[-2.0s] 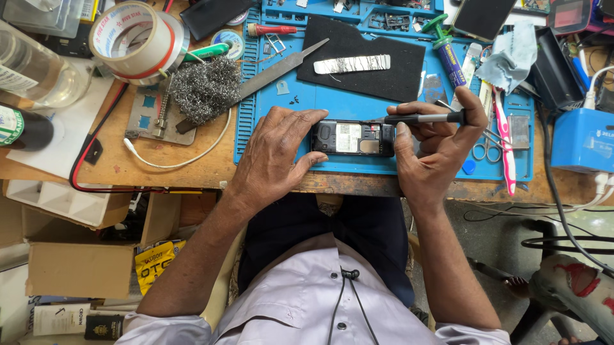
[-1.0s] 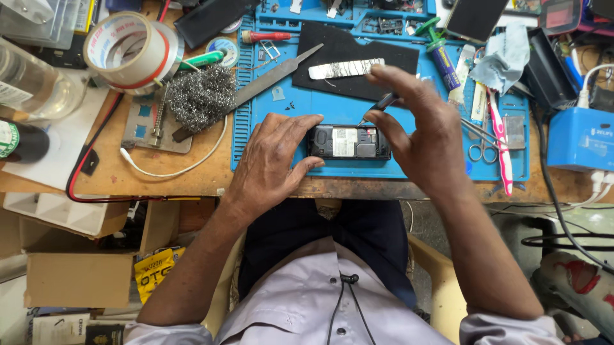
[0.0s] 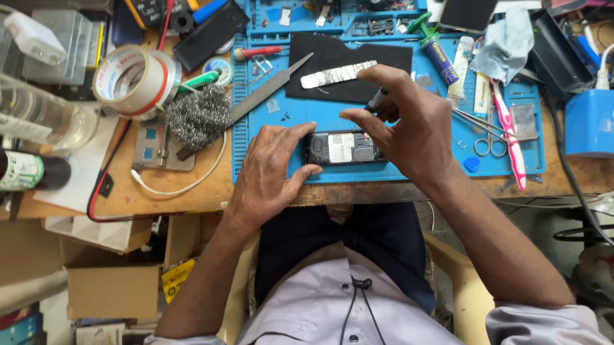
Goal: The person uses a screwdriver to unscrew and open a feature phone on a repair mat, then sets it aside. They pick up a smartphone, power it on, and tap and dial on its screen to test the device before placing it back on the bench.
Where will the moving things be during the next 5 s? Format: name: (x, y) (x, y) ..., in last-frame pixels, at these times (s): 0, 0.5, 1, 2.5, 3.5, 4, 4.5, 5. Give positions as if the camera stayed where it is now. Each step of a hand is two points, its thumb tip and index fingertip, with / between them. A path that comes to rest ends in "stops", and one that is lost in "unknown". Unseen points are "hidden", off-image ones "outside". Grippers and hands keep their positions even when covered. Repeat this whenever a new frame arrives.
black and silver precision screwdriver: (375, 101) (370, 103) (358, 105) (404, 140) (394, 150) (373, 161) (381, 164) (382, 161)
black feature phone with open back: (346, 148) (345, 155) (336, 153) (323, 144) stops
left hand: (320, 171)/(312, 124) (317, 177)/(309, 129) (310, 177)/(297, 132) (302, 172)/(288, 123) (304, 171)/(288, 121) (305, 172)/(286, 122) (304, 173)/(287, 121) (318, 176)/(329, 154)
right hand: (354, 114)/(370, 67) (344, 121)/(359, 67) (348, 123)/(347, 68) (385, 140)/(436, 110) (378, 151)/(420, 129) (359, 164)/(381, 142) (366, 166)/(402, 146) (369, 166)/(404, 141)

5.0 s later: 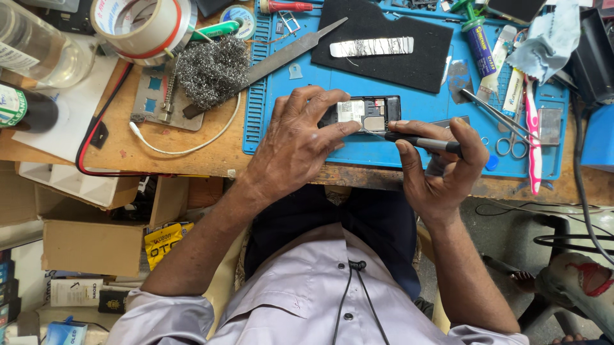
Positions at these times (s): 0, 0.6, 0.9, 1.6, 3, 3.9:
black and silver precision screwdriver: (417, 141) (422, 141) (419, 141) (406, 117) (390, 119) (397, 104)
left hand: (340, 149)/(357, 127) (343, 144)/(353, 120) (340, 143)/(347, 99) (321, 144)/(325, 90) (321, 144)/(320, 92) (322, 144)/(318, 86)
right hand: (399, 145)/(452, 122) (404, 143)/(460, 122) (401, 143)/(452, 121) (373, 124)/(401, 76) (374, 138)/(383, 91) (378, 115)/(407, 66)

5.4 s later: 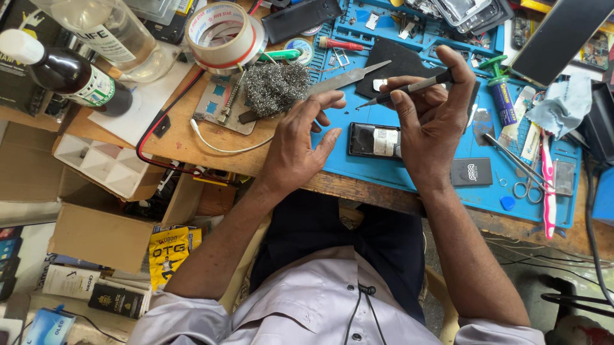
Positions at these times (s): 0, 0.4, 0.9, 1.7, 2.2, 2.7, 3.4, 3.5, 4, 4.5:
black and silver precision screwdriver: (408, 89) (412, 89) (416, 104) (407, 102) (381, 111) (381, 99) (387, 92) (379, 95) (377, 101) (404, 81)
left hand: (339, 134)/(340, 95) (354, 122)/(356, 76) (343, 123)/(350, 90) (353, 162)/(353, 94) (353, 163)/(351, 93) (351, 159)/(348, 92) (353, 154)/(351, 85) (350, 158)/(350, 91) (353, 159)/(350, 90) (348, 149)/(338, 85)
right hand: (396, 91)/(439, 60) (399, 92)/(448, 59) (407, 102)/(456, 69) (396, 103)/(439, 71) (374, 118)/(393, 87) (361, 102)/(380, 61) (367, 95)/(395, 50) (365, 109)/(372, 67) (364, 111)/(363, 74) (385, 85)/(424, 42)

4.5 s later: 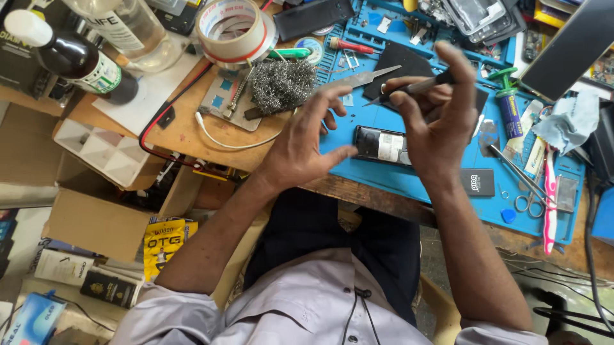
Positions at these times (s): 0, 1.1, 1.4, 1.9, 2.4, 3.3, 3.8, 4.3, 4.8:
black and silver precision screwdriver: (413, 89) (411, 94) (413, 95) (413, 95) (432, 122) (432, 119) (439, 114) (438, 108) (410, 143)
left hand: (351, 154)/(345, 89) (356, 118)/(357, 74) (355, 110)/(358, 71) (359, 120)/(354, 113) (359, 97)/(361, 111) (361, 95)/(363, 112) (362, 98)/(362, 111) (364, 103)/(365, 113) (353, 163)/(370, 119)
right hand: (392, 92)/(435, 52) (398, 95)/(449, 57) (396, 97)/(446, 56) (399, 94)/(453, 56) (407, 123)/(483, 97) (407, 122)/(478, 100) (420, 117)/(500, 90) (418, 113)/(499, 81) (393, 151)/(443, 120)

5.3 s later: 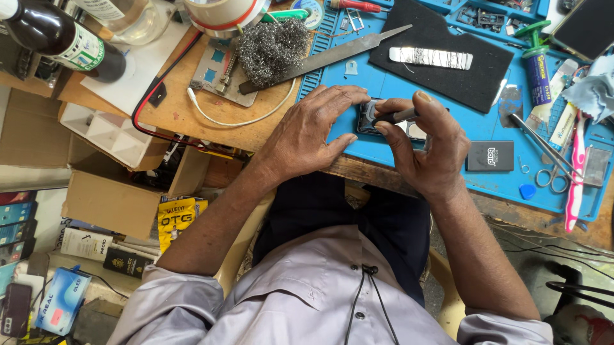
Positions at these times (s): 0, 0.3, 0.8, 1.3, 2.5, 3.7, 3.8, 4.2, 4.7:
black and silver precision screwdriver: (396, 117) (384, 112) (373, 109) (369, 109) (407, 57) (524, 134) (524, 137) (527, 134) (560, 157)
black feature phone with open back: (400, 122) (400, 122) (397, 121) (397, 122) (398, 121) (416, 126) (418, 126) (427, 125) (427, 125)
left hand: (353, 142)/(366, 97) (352, 141)/(364, 94) (350, 141)/(364, 98) (353, 139)/(359, 92) (323, 107)/(320, 72) (424, 147)/(443, 127) (436, 148)/(457, 129) (460, 156)/(472, 143) (457, 155)/(461, 144)
right hand: (381, 127)/(416, 95) (378, 125)/(393, 90) (361, 119)/(370, 76) (358, 133)/(351, 85) (396, 63)/(431, 14) (524, 122)/(591, 103) (524, 124)/(589, 107) (533, 123)/(590, 106) (551, 154)/outside

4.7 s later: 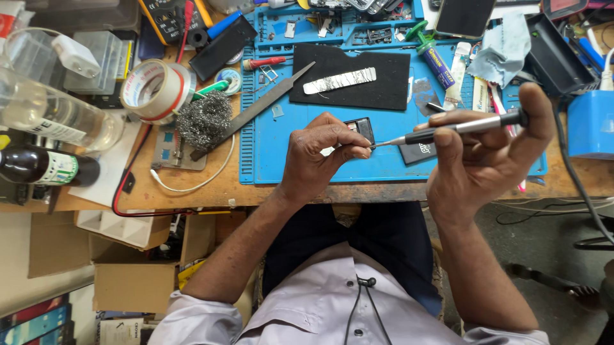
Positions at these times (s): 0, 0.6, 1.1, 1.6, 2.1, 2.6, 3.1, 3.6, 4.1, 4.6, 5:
black and silver precision screwdriver: (451, 130) (439, 143) (438, 148) (431, 146) (438, 138) (422, 141) (403, 139) (400, 133) (389, 128) (385, 135) (392, 127)
left hand: (370, 155)/(369, 145) (361, 154)/(362, 145) (359, 153)/(361, 144) (361, 150)/(359, 142) (341, 174)/(331, 113) (332, 164)/(325, 115) (331, 166)/(325, 120) stops
right hand: (441, 130)/(519, 102) (424, 145)/(506, 123) (423, 153)/(501, 134) (417, 147)/(493, 125) (427, 134)/(492, 112) (411, 140)/(463, 117) (395, 142)/(421, 111) (374, 132)/(406, 96) (373, 136)/(391, 95) (381, 148)/(386, 110) (378, 141)/(398, 97)

